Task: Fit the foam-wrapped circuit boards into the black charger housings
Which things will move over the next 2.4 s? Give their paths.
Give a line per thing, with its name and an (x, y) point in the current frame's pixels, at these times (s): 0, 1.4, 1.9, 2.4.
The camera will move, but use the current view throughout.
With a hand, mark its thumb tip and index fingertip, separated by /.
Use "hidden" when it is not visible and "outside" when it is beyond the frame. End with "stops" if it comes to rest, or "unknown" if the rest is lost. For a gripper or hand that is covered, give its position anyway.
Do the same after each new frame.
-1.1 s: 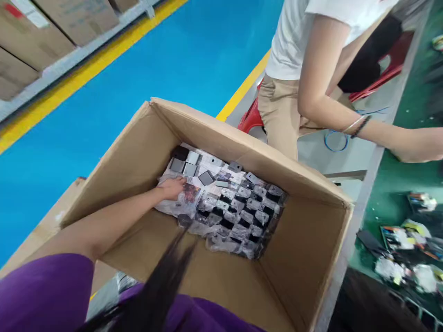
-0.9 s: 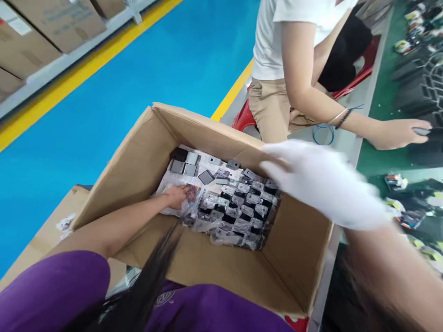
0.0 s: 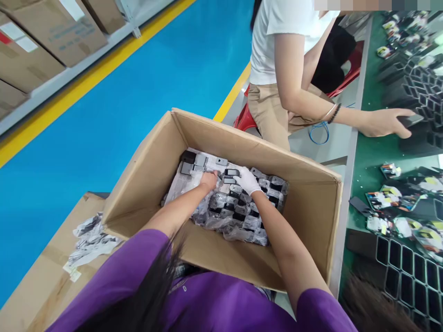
bunch of black charger housings: (231, 175) (227, 173) (223, 178) (224, 183)
left hand: (218, 185)/(216, 179) (219, 188)/(217, 183) (217, 190)/(216, 185) (215, 194)/(216, 188)
right hand: (235, 176)/(234, 167) (224, 172)/(227, 167) (223, 175)/(225, 171) (223, 182)/(227, 180)

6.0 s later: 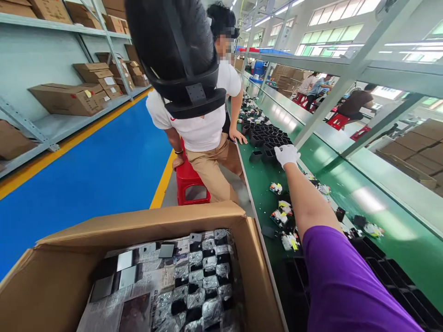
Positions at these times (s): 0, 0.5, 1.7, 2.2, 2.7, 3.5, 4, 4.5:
large open cardboard box: (152, 277) (152, 277) outside outside stops
crumpled clear plastic wrap: hidden outside outside outside outside outside (80, 310) (74, 318)
bunch of black charger housings: (270, 155) (281, 163) (281, 163) (281, 163) hidden hidden hidden hidden
bunch of black charger housings: hidden hidden hidden hidden hidden (135, 268) (134, 280) (140, 294)
right hand: (275, 147)/(278, 150) (233, 214)/(233, 200) (228, 260)/(231, 239) unknown

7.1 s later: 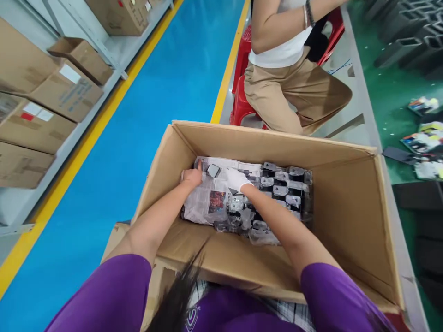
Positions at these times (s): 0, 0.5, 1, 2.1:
crumpled clear plastic wrap: (185, 176) (191, 179) (213, 192) (198, 189)
bunch of black charger housings: (216, 172) (231, 176) (226, 185) (262, 184)
left hand: (205, 182)/(202, 168) (208, 185)/(208, 173) (216, 195)/(215, 189) (211, 192)/(213, 183)
right hand: (222, 181)/(223, 173) (224, 175)/(227, 173) (224, 186)/(225, 182) (266, 186)/(266, 186)

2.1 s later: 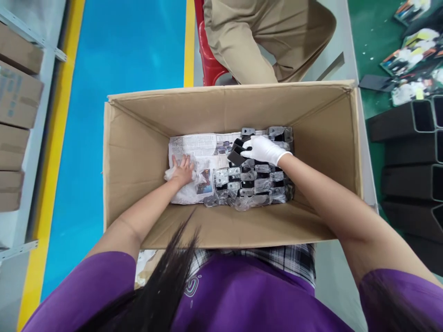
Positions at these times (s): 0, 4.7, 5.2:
crumpled clear plastic wrap: (176, 172) hidden (234, 201)

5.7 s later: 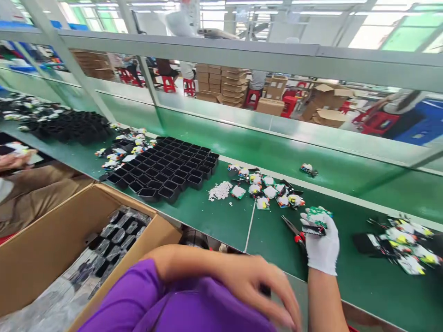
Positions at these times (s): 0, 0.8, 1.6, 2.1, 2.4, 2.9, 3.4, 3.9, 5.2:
foam-wrapped circuit board with plug cap: (315, 221) (313, 217) (301, 203) (268, 190) (259, 190) (270, 179) (264, 187) (262, 190) (250, 189)
black charger housing: (168, 192) (194, 182) (268, 196) (259, 203) (254, 197) (249, 186) (244, 181) (245, 184) (240, 195)
right hand: (317, 214)/(316, 217) (328, 213)/(315, 211) (299, 210)/(306, 194) (269, 198)/(279, 178) (264, 200)/(260, 205) (274, 181)/(267, 174) (267, 189)/(264, 180) (262, 191)/(260, 184) (248, 194)/(252, 195)

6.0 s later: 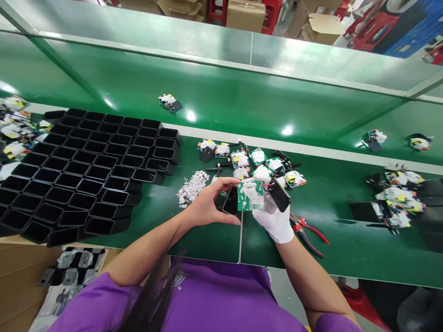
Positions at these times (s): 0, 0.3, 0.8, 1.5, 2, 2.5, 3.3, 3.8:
foam-wrapped circuit board with plug cap: (253, 196) (248, 200) (241, 204) stops
black charger housing: (230, 201) (225, 199) (223, 200) stops
right hand: (249, 208)/(250, 177) (240, 213)/(249, 181) (231, 216)/(237, 188) (227, 218)/(236, 187) (228, 219)/(237, 187) (226, 219)/(237, 185) (226, 219)/(241, 186) (228, 216)/(239, 187)

